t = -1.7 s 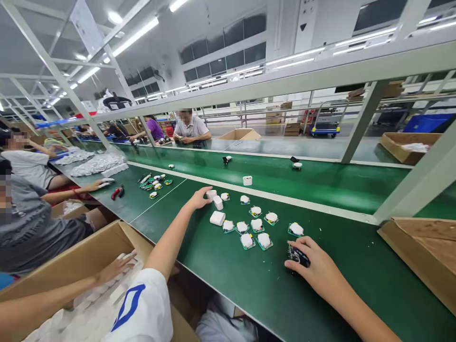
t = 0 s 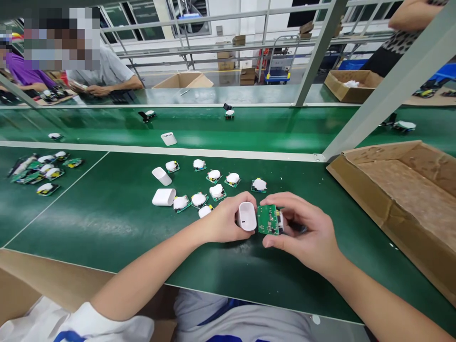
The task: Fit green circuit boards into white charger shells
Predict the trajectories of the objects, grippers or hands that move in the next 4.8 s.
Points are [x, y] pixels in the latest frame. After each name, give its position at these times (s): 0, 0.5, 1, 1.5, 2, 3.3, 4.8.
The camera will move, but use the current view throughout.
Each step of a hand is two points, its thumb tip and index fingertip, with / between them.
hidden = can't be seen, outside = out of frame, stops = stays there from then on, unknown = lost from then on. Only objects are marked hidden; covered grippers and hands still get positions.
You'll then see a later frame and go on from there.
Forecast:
white charger shell: [247, 217] [248, 228] [253, 230] [249, 222] [251, 229] [251, 217] [249, 226]
green circuit board: [269, 219] [256, 227] [260, 231] [252, 222] [253, 229] [268, 211] [256, 230]
black tweezers: [299, 229] [281, 232] [283, 234] [279, 218] [269, 221] [296, 219] [275, 253]
left hand: [253, 233]/[253, 212] [262, 248]/[263, 227] [257, 239]/[268, 231] [255, 232]/[257, 221] [249, 226]/[255, 224] [255, 223]/[258, 206] [254, 242]/[255, 221]
right hand: [259, 237]/[262, 207] [247, 248]/[251, 216] [247, 255]/[247, 218] [248, 237]/[247, 201] [245, 234]/[247, 199] [256, 234]/[259, 195] [253, 233]/[250, 220]

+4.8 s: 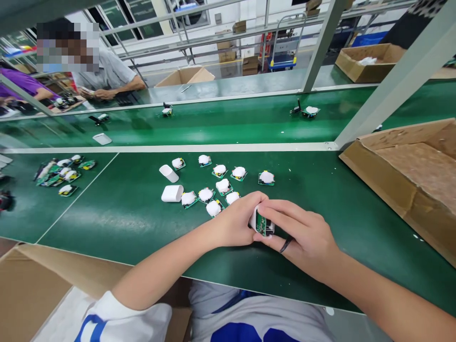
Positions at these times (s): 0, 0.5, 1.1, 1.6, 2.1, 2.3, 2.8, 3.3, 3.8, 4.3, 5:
white charger shell: [256, 219] [256, 219] [252, 222] [254, 222] [257, 218] [256, 218] [256, 223] [255, 228] [259, 219] [251, 204] [253, 208]
green circuit board: [264, 223] [263, 221] [264, 232] [263, 228] [282, 221] [274, 224] [265, 226] [265, 237] [260, 219] [252, 204] [255, 207]
black tweezers: [285, 246] [288, 239] [287, 258] [285, 252] [330, 244] [312, 242] [291, 247] [291, 264] [283, 214] [285, 193] [301, 209]
left hand: [263, 235]/[264, 215] [271, 238]/[267, 214] [256, 227]/[259, 215] [262, 230]/[262, 215] [274, 232]/[266, 212] [277, 237]/[266, 211] [278, 241]/[268, 215] [270, 234]/[265, 221] [263, 219]/[264, 214] [257, 212]/[259, 195] [250, 211]/[259, 203]
right hand: [261, 226]/[257, 214] [257, 233]/[257, 212] [263, 233]/[255, 223] [263, 230]/[257, 222] [271, 238]/[276, 209] [267, 243]/[272, 213] [259, 235]/[260, 215] [258, 246]/[259, 228] [253, 230]/[256, 191] [274, 189]/[283, 205] [278, 203]/[274, 208]

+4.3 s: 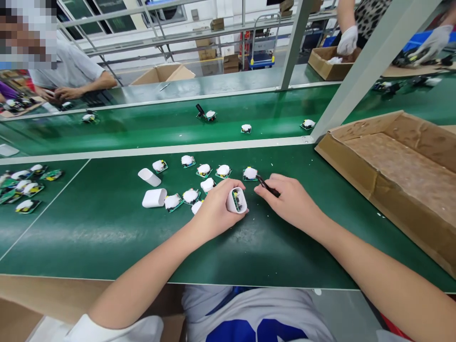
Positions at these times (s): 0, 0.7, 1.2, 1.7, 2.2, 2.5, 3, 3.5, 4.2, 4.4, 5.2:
black tweezers: [268, 187] [281, 201] [280, 213] [292, 207] [285, 207] [285, 208] [283, 209] [280, 210] [253, 193] [253, 194] [253, 197]
left hand: [243, 208]/[243, 191] [237, 208]/[244, 199] [234, 201]/[238, 193] [235, 202]/[238, 193] [236, 203]/[241, 195] [236, 204]/[242, 196] [235, 203]/[240, 195] [243, 204]/[240, 192] [243, 197]/[235, 192] stops
right hand: [258, 185]/[267, 199] [261, 198]/[256, 203] [258, 205]/[251, 212] [268, 198]/[262, 208] [264, 198]/[257, 207] [263, 199]/[258, 208] [261, 201]/[258, 211] [262, 202]/[258, 210] [264, 197]/[257, 196] [268, 198]/[260, 199] [270, 198]/[266, 209]

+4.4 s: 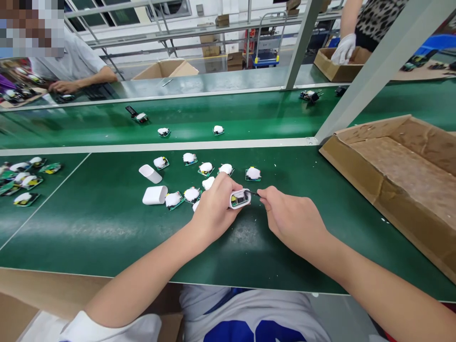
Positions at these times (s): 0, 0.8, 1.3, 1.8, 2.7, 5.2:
white charger shell: [240, 199] [241, 203] [244, 204] [243, 204] [244, 208] [119, 118]
black tweezers: [256, 195] [256, 198] [255, 200] [268, 204] hidden hidden
left hand: [242, 197]/[239, 192] [242, 200]/[241, 197] [247, 202]/[243, 200] [250, 204]/[243, 202] [248, 206]/[244, 205] unknown
right hand: [270, 199]/[263, 200] [273, 199]/[269, 210] [276, 205]/[264, 209] [274, 205]/[258, 204] [271, 209]/[257, 211] [255, 139]/[259, 127]

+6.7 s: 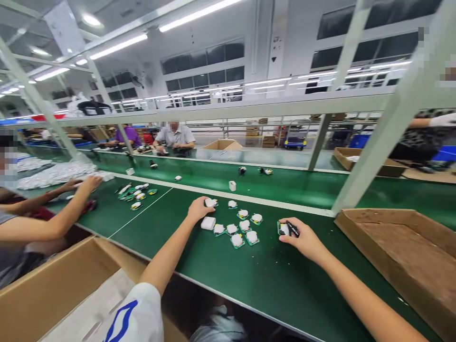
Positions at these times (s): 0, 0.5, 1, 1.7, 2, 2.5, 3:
black tweezers: [293, 229] [290, 247] [305, 242] [302, 252] [299, 255] [300, 258] [298, 263]
white charger shell: [209, 202] [263, 227] [267, 233] [271, 245] stops
green circuit board: [284, 229] [279, 240] [290, 234] [280, 243] [279, 246] stops
left hand: [215, 206]/[212, 200] [266, 230]/[271, 218] [271, 240]/[273, 224] [278, 256]/[281, 237] [280, 258]/[282, 240] [277, 257]/[283, 239] [275, 252]/[283, 236]
right hand: [278, 234]/[275, 222] [281, 244]/[274, 226] [283, 236]/[282, 223] [277, 248]/[278, 232] [277, 250]/[275, 234] stops

